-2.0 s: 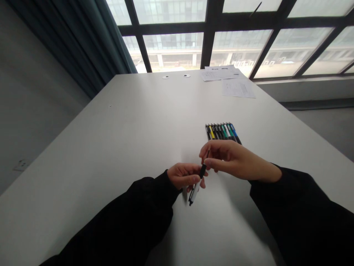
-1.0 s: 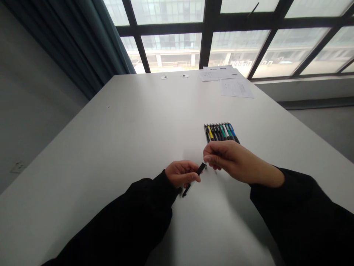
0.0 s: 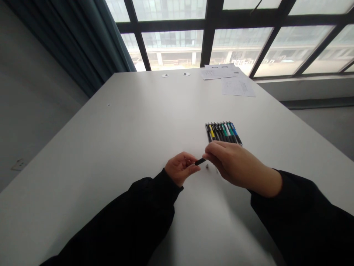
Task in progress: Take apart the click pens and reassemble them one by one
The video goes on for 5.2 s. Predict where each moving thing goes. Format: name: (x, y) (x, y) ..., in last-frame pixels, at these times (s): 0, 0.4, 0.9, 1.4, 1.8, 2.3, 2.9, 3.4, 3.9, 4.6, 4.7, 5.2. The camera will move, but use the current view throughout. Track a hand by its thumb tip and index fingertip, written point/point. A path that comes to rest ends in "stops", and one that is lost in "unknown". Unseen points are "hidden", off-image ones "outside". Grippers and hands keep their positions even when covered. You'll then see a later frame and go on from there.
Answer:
white click pen with black grip: (191, 167) (189, 162) (188, 162) (186, 161) (191, 163) (195, 180) (197, 178) (197, 177) (197, 176) (194, 171) stops
thin pen ink refill: hidden hidden hidden (201, 152) (198, 149) (202, 165) hidden hidden hidden hidden hidden hidden
small metal pen spring: (215, 171) (215, 171) (215, 171) (215, 171) (214, 167) (213, 162) (205, 162) hidden hidden hidden hidden hidden
left hand: (201, 169)/(194, 163) (198, 162)/(192, 161) (200, 163)/(192, 161) (195, 163)/(188, 159) (193, 161)/(193, 159) (195, 177)/(200, 181) (197, 174)/(201, 179) (196, 173)/(202, 177) (199, 172)/(204, 174) (197, 172)/(196, 168) stops
right hand: (206, 156)/(210, 161) (204, 154)/(212, 162) (203, 154)/(212, 163) (208, 152)/(219, 164) (218, 169)/(221, 173) (214, 160)/(218, 162) (209, 163)/(208, 162) (208, 168)/(210, 170) (209, 165)/(211, 170) (204, 169)/(205, 168) (208, 173)/(205, 165) (210, 167)/(207, 170)

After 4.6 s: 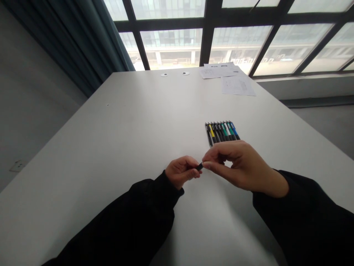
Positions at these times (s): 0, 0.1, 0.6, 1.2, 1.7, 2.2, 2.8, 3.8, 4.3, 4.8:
white click pen with black grip: (195, 171) (194, 170) (196, 171) (194, 170) (195, 171) (195, 171) (190, 165) (188, 161) (182, 162) (166, 162)
silver cone pen tip: (208, 167) (208, 167) (208, 164) (208, 159) (210, 160) (209, 163) (207, 160) (214, 161) hidden hidden
left hand: (197, 172)/(196, 168) (196, 171)/(195, 168) (198, 171)/(195, 168) (198, 170)/(196, 169) (200, 169)/(199, 170) (201, 170)/(199, 171) (199, 165)/(197, 167) (191, 166)/(194, 162) (188, 164)/(191, 161) (179, 170)/(176, 185)
right hand: (205, 169)/(206, 167) (208, 173)/(206, 164) (210, 166)/(208, 169) (213, 164)/(205, 155) (215, 164)/(208, 159) (211, 166)/(207, 163) (213, 162)/(208, 162) (209, 171)/(210, 162) (207, 164)/(217, 174) (197, 162)/(211, 193)

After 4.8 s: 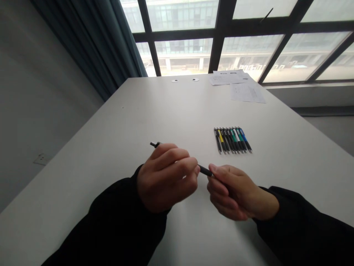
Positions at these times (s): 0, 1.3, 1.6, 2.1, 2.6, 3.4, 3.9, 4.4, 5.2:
white click pen with black grip: (185, 160) (194, 165) (195, 164) (194, 160) (209, 138) (213, 142) stops
left hand: (198, 168)/(195, 182) (199, 170)/(192, 139) (202, 172)/(196, 137) (201, 163)/(193, 127) (200, 162)/(198, 162) (173, 115)/(170, 103) (168, 249)/(181, 194) unknown
right hand: (213, 163)/(226, 193) (197, 191)/(191, 208) (196, 192)/(189, 206) (194, 193)/(191, 204) (212, 151)/(215, 158) (212, 159)/(220, 166) (240, 220)/(229, 189) (235, 224)/(222, 180) unknown

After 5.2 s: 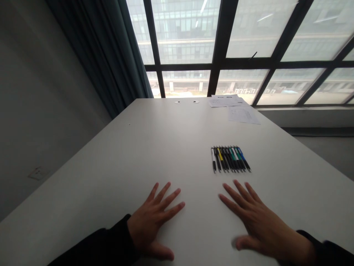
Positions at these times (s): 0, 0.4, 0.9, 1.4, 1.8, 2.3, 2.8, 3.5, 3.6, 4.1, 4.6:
white click pen with black grip: (213, 160) (213, 160) (213, 160) (213, 160) (213, 160) (213, 160) (213, 160) (213, 149) stops
bunch of white, green and blue click pens: (241, 159) (241, 159) (241, 159) (241, 159) (241, 159) (241, 159) (241, 159) (240, 153) stops

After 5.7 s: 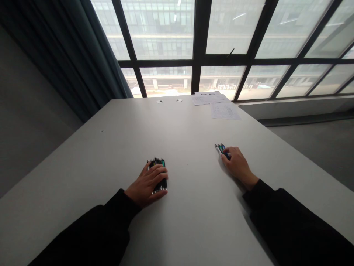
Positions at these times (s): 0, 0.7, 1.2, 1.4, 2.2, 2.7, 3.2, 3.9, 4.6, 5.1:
white click pen with black grip: (149, 167) (131, 178) (131, 178) (131, 178) (131, 177) hidden hidden (133, 185) stops
bunch of black, yellow and green click pens: (158, 175) (147, 183) (146, 184) (147, 183) (148, 184) (149, 183) stops
bunch of white, green and blue click pens: (225, 152) (191, 163) (164, 173) (165, 173) (168, 172) (160, 176) (150, 180) stops
left hand: (166, 191)/(167, 180) (149, 206)/(156, 179) (142, 202)/(144, 186) (144, 196)/(145, 183) (146, 210)/(152, 183) (139, 217)/(143, 172) (138, 214)/(144, 174) (137, 208)/(142, 180) (137, 206)/(143, 183) (137, 210)/(146, 181)
right hand: (223, 155)/(223, 152) (195, 166)/(195, 164) (170, 175)/(171, 173) (174, 174)/(172, 172) (177, 171)/(176, 171) (167, 182)/(167, 175) (142, 209)/(147, 180) (143, 208)/(147, 181) stops

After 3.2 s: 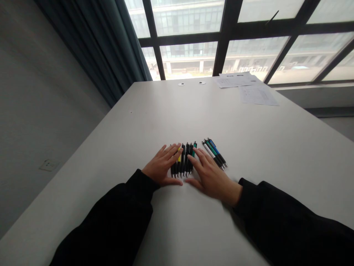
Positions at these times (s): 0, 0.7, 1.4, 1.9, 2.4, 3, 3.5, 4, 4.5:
white click pen with black grip: hidden (170, 160) (171, 160) (170, 160) (169, 156) (171, 155) (171, 153) (165, 151) (165, 152)
bunch of black, yellow and green click pens: (184, 160) (184, 159) (184, 159) (184, 159) (184, 158) (184, 158) (183, 155) (177, 153) (179, 154)
left hand: (182, 185)/(183, 151) (179, 180)/(180, 157) (179, 178)/(182, 159) (180, 182)/(184, 157) (181, 174)/(183, 154) (183, 180)/(187, 154) (184, 171)/(187, 151) (177, 169)/(179, 149) (178, 169)/(182, 152)
right hand: (187, 181)/(189, 157) (186, 180)/(186, 158) (187, 179)/(187, 158) (187, 179)/(186, 158) (187, 179)/(187, 158) (187, 178)/(186, 157) (184, 171)/(186, 153) (176, 168)/(179, 150) (178, 170)/(182, 151)

